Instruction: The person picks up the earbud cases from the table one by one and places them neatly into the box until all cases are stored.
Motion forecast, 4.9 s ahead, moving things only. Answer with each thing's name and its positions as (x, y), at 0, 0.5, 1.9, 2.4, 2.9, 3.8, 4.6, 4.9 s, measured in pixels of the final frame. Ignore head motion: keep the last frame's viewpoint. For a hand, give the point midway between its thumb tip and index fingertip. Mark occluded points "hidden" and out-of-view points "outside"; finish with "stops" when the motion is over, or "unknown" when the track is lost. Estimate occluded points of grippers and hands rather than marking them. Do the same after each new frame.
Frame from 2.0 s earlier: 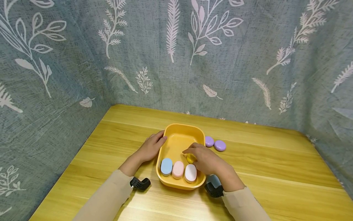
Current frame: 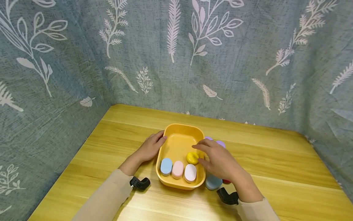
magenta round earbud case: (226, 180) (226, 180) (226, 180) (226, 180) (226, 180) (227, 175) (227, 173) (226, 171)
right hand: (198, 153) (202, 154) (217, 157) (221, 162) (223, 168) (226, 175) (225, 172) (226, 170)

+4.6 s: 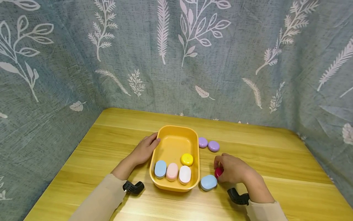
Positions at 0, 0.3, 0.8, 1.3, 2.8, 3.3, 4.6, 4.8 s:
magenta round earbud case: (220, 173) (219, 171) (219, 166) (218, 160) (213, 151) (209, 150) (196, 146) (194, 145)
right hand: (219, 172) (219, 170) (217, 166) (215, 160) (210, 151) (207, 151) (194, 147) (193, 146)

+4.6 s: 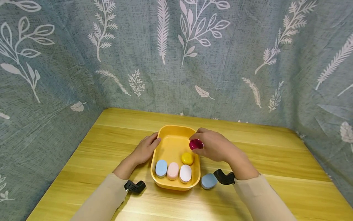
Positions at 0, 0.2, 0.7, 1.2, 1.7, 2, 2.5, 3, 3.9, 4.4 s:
magenta round earbud case: (196, 145) (194, 145) (189, 144) (185, 144) (181, 144) (179, 144) (176, 146) (175, 149) (174, 152) (174, 154)
right hand: (195, 146) (193, 146) (188, 145) (184, 145) (182, 145) (180, 145) (178, 146) (176, 149) (176, 153) (176, 153)

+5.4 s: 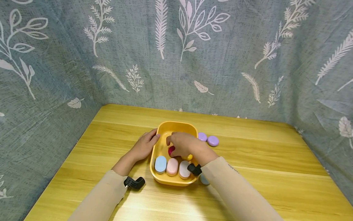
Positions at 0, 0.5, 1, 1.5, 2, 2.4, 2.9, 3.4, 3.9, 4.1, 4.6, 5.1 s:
right hand: (174, 149) (175, 146) (178, 143) (183, 138) (193, 136) (201, 134) (208, 133) (211, 134) (212, 136) (211, 137) stops

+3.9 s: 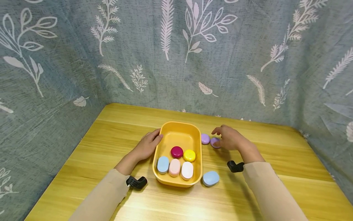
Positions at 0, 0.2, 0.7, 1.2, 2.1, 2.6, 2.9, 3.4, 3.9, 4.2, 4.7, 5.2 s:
purple round earbud case: (216, 142) (216, 142) (215, 143) (215, 142) (216, 142) (215, 140) (214, 139) (210, 136) (206, 136) (203, 135) (199, 135) (194, 136)
right hand: (215, 138) (215, 139) (214, 141) (214, 141) (215, 140) (214, 139) (213, 138) (211, 136) (205, 136) (203, 136) (199, 135) (194, 136)

